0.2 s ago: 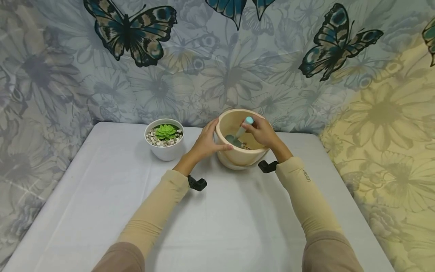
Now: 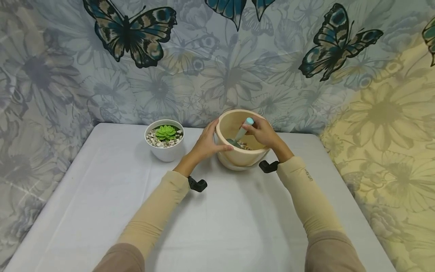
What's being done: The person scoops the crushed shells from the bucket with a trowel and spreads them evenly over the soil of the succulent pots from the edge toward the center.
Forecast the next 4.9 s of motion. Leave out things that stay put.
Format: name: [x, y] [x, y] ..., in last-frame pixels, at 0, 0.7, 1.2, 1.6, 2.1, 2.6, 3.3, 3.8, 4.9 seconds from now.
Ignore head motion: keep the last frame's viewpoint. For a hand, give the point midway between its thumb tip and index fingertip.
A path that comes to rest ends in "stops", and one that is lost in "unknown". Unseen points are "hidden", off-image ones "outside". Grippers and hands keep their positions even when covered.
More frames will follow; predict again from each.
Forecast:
light blue trowel: [240, 134] [242, 134] [242, 133] [243, 133] [243, 133] [245, 132] [249, 128] [253, 125] [254, 125]
right hand: [248, 125] [250, 124] [251, 122] [252, 122] [253, 119] [262, 115] [271, 114] [280, 111] [283, 112]

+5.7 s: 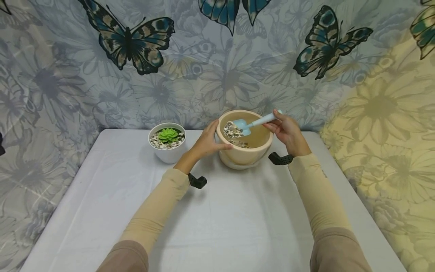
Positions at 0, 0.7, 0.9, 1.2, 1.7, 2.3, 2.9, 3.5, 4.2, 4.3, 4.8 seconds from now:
light blue trowel: [253, 124] [251, 123] [249, 122] [245, 120] [236, 118] [224, 115] [213, 115] [207, 114] [195, 115] [195, 115] [191, 119]
left hand: [231, 131] [229, 132] [226, 131] [221, 129] [212, 128] [203, 125] [193, 124] unknown
right hand: [280, 110] [279, 108] [277, 107] [274, 106] [265, 104] [253, 101] [240, 101] [233, 100] [222, 102] [221, 102] [215, 105]

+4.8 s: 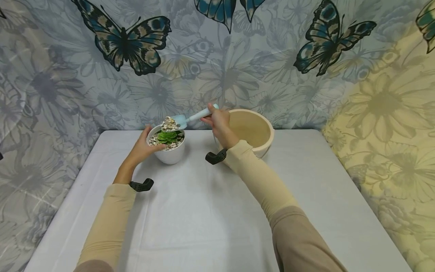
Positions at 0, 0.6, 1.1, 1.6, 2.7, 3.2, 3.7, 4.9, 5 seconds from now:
light blue trowel: [190, 119] [186, 120] [185, 122] [182, 121] stops
right hand: [214, 105] [209, 106] [205, 105] [199, 106] [200, 108] [199, 111] [200, 112] [197, 113] [196, 113]

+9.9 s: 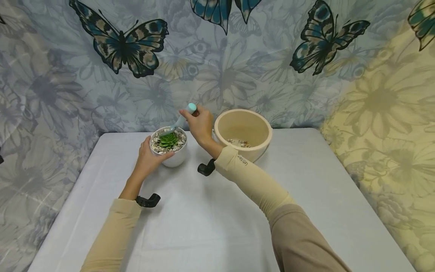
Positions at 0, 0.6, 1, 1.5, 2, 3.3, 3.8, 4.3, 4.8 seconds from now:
right hand: [189, 113] [189, 113] [190, 110] [186, 110] [186, 110] [184, 114] [187, 111] [192, 110] [199, 108]

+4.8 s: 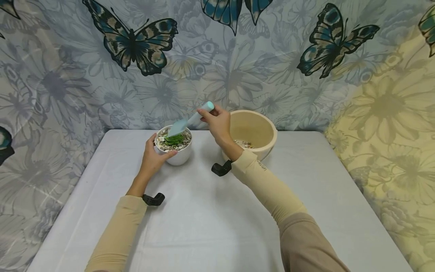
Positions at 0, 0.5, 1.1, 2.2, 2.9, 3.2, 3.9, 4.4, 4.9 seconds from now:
light blue trowel: [190, 121] [195, 119] [205, 113] [224, 104] [239, 106] [245, 107] [255, 110] [257, 114] [256, 120]
right hand: [205, 108] [211, 106] [222, 100] [246, 88] [263, 91] [269, 92] [278, 93] [278, 99] [275, 105]

